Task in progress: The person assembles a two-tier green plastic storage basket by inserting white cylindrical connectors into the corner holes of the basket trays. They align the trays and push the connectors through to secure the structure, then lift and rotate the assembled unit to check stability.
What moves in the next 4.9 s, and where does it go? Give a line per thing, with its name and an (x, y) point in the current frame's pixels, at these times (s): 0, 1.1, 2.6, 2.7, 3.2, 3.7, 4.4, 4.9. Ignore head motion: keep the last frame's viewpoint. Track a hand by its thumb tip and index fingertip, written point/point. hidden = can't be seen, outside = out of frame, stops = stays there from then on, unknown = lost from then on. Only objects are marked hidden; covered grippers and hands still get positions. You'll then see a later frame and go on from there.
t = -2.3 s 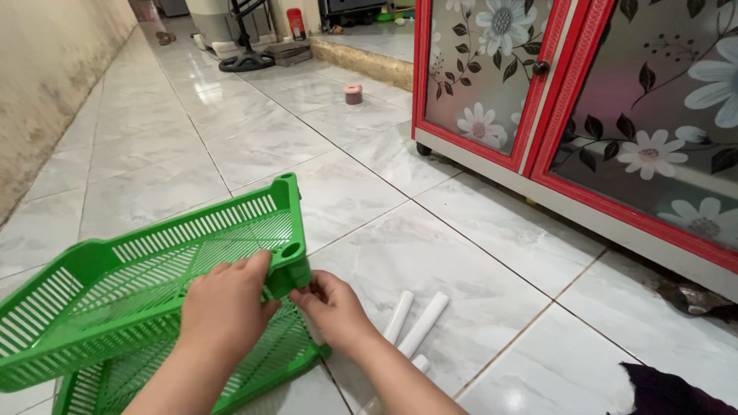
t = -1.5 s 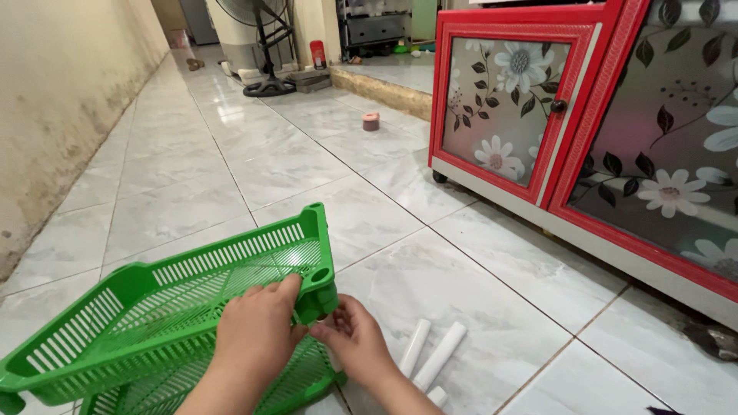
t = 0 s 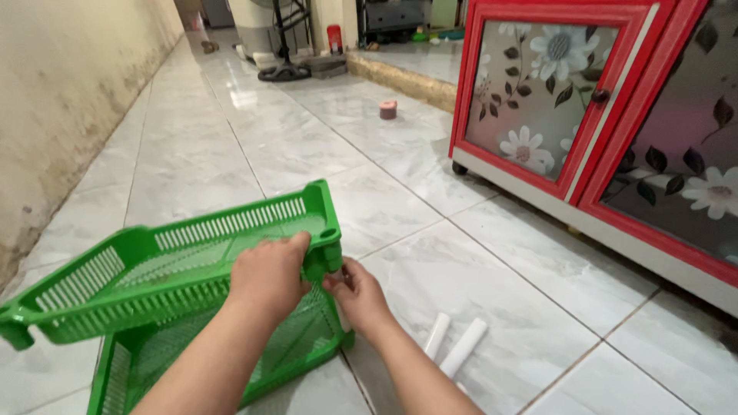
green plastic basket tray: (184, 267) (178, 267) (186, 265) (187, 263) (187, 269) (194, 272) (193, 267) (198, 258)
left hand: (303, 286)/(297, 255) (300, 280)/(297, 249) (305, 280)/(305, 259) (303, 276)/(305, 257) (303, 275)/(306, 263) (303, 276)/(307, 263) (306, 282)/(312, 264) (297, 280)/(301, 264)
right hand: (333, 283)/(328, 260) (328, 281)/(328, 258) (329, 280)/(330, 258) (330, 281)/(330, 260) (330, 281)/(331, 261) (332, 277)/(334, 260) (330, 243)/(323, 252) (322, 244)/(314, 253)

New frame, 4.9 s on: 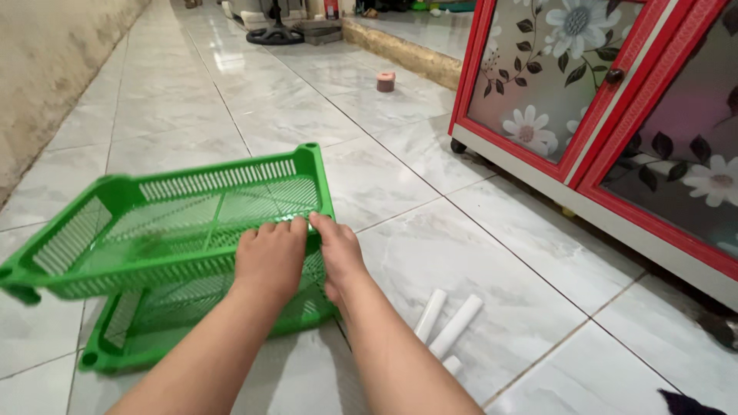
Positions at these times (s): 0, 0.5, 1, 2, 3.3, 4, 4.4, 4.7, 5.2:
green plastic basket tray: (184, 225) (184, 218) (224, 183) (245, 177) (258, 195) (234, 202) (234, 201) (236, 204) (259, 220)
green plastic basket tray: (190, 317) (191, 313) (201, 266) (241, 276) (270, 293) (257, 308) (283, 309) stops
white cylindrical connector: (330, 285) (320, 298) (294, 291) (280, 292) (205, 313) (139, 302) (171, 332) stops
left hand: (289, 251)/(295, 236) (299, 270)/(306, 247) (277, 253)/(280, 241) (264, 253)/(273, 242) (187, 285)/(196, 257) (273, 280)/(265, 245) (283, 265)/(271, 258) (285, 269)/(272, 257) (321, 273)/(315, 263)
right hand: (317, 215)/(308, 225) (323, 237)/(305, 238) (295, 243)/(285, 248) (289, 255)/(286, 236) (359, 238)/(342, 222) (326, 260)/(286, 245) (333, 265)/(287, 230) (344, 270)/(301, 231) (389, 284)/(354, 229)

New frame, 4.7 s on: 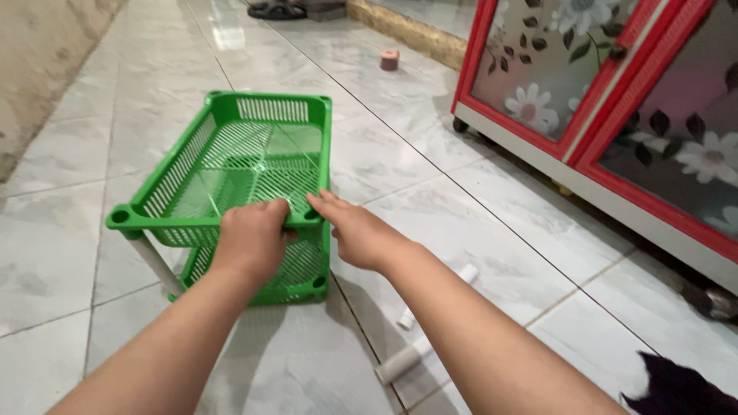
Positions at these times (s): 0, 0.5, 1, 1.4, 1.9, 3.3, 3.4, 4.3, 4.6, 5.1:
green plastic basket tray: (248, 167) (270, 184) (279, 186) (283, 189) (278, 187) (268, 177) stops
white cylindrical connector: (405, 360) (405, 360) (405, 360) (405, 360) (399, 348) (406, 271) (408, 262) (368, 257) (371, 262) (402, 242)
left hand: (293, 233)/(281, 221) (328, 238)/(323, 228) (337, 248)/(330, 240) (335, 245)/(330, 239) (336, 244)/(329, 235) (318, 235)/(309, 226) (316, 236)/(307, 229) (313, 239)/(306, 229) (310, 237)/(310, 224) (322, 236)/(314, 227)
right hand: (349, 237)/(309, 197) (393, 250)/(361, 197) (386, 297)/(370, 254) (383, 379)/(358, 334) (362, 358)/(356, 338) (373, 243)/(373, 207) (384, 229)/(384, 194) (372, 281)/(366, 238) (323, 306)/(314, 260) (384, 199)/(373, 191)

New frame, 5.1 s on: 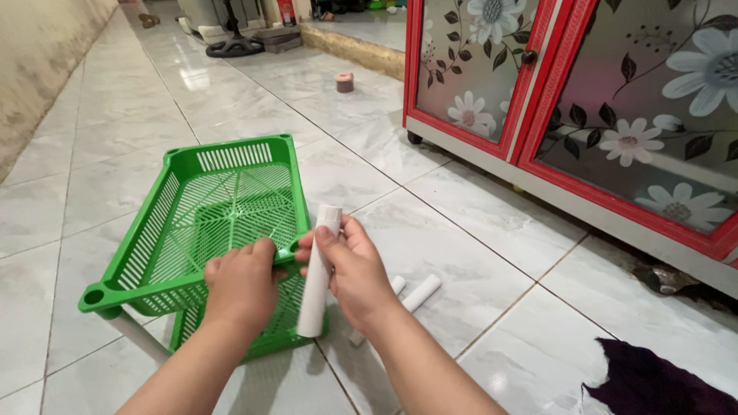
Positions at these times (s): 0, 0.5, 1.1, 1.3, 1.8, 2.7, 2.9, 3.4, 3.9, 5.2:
green plastic basket tray: (219, 217) (217, 217) (218, 218) (219, 219) (221, 219) (224, 220) (223, 220) (229, 212) (232, 216) (235, 209)
white cylindrical connector: (319, 271) (312, 269) (352, 314) (316, 301) (312, 305) (322, 287) (319, 291) (313, 301) stops
left hand: (279, 268)/(269, 260) (277, 270)/(269, 261) (280, 265)/(270, 255) (282, 265)/(269, 258) (281, 265)/(268, 259) (280, 268)/(268, 263) (277, 268)/(265, 263) (277, 264)/(269, 255) (282, 266)/(275, 257) (264, 264)/(258, 250)
right hand: (324, 225)/(317, 218) (350, 212)/(333, 207) (349, 270)/(337, 261) (332, 307)/(319, 271) (308, 317)/(307, 294) (324, 325)/(320, 301) (322, 326)/(321, 307) (315, 330)/(320, 312) (301, 294)/(305, 291) (307, 271)/(301, 260)

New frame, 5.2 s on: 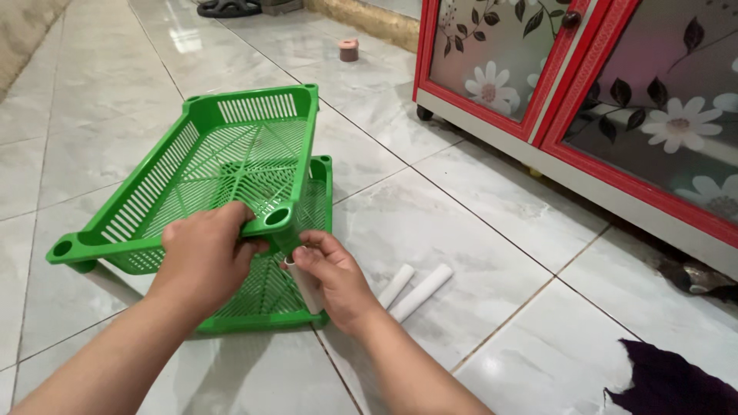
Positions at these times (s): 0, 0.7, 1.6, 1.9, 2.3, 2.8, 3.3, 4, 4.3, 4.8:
green plastic basket tray: (219, 179) (220, 180) (216, 181) (214, 180) (205, 178) (204, 179) (205, 176) (196, 174) (200, 180) (196, 171)
white cylindrical connector: (306, 285) (285, 296) (274, 304) (275, 300) (265, 298) (270, 302) (274, 297) stops
left hand: (252, 241)/(246, 225) (233, 257)/(229, 242) (244, 283)/(240, 243) (245, 274)/(245, 222) (245, 280)/(210, 239) (250, 281)/(212, 240) (259, 284)/(229, 243) (261, 281)/(234, 241) (258, 280)/(239, 244) (270, 276)/(253, 248)
right hand: (301, 251)/(295, 238) (276, 268)/(282, 249) (266, 278)/(265, 266) (268, 287)/(267, 262) (253, 289)/(266, 223) (260, 258)/(235, 237) (265, 260)/(252, 248) (165, 185)/(173, 195) (172, 202)/(179, 203) (182, 191)/(194, 192)

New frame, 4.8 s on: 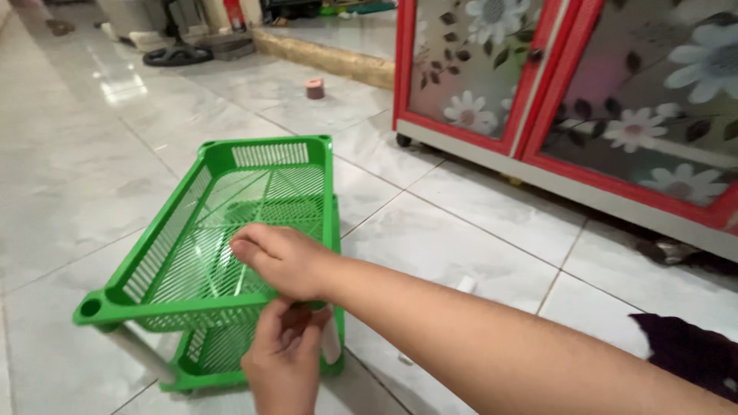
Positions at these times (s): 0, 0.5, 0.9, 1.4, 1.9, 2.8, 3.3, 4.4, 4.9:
green plastic basket tray: (236, 225) (240, 228) (243, 230) (245, 236) (258, 251) (225, 266) (208, 273) (300, 261) (306, 261)
green plastic basket tray: (236, 337) (236, 337) (235, 331) (230, 338) (286, 340) (233, 370) (238, 368) (312, 356) (312, 356)
white cylindrical connector: (143, 355) (143, 355) (143, 355) (138, 350) (123, 376) outside outside hidden hidden
white cylindrical connector: (330, 337) (330, 343) (329, 337) (316, 366) outside hidden hidden hidden hidden
left hand: (319, 319)/(297, 293) (318, 320)/(293, 297) (321, 312)/(296, 292) (313, 323)/(274, 309) (214, 368)/(156, 351) (281, 322)/(259, 295) (291, 311)/(292, 285) (412, 248)/(394, 249) (415, 244)/(398, 246)
right hand: (232, 247)/(234, 246) (227, 241)/(230, 212) (296, 276)/(304, 284) (279, 297)/(292, 295) (289, 330)/(244, 319) (357, 283)/(317, 274) (358, 274)/(351, 251) (421, 271)/(407, 240) (436, 330)/(417, 296)

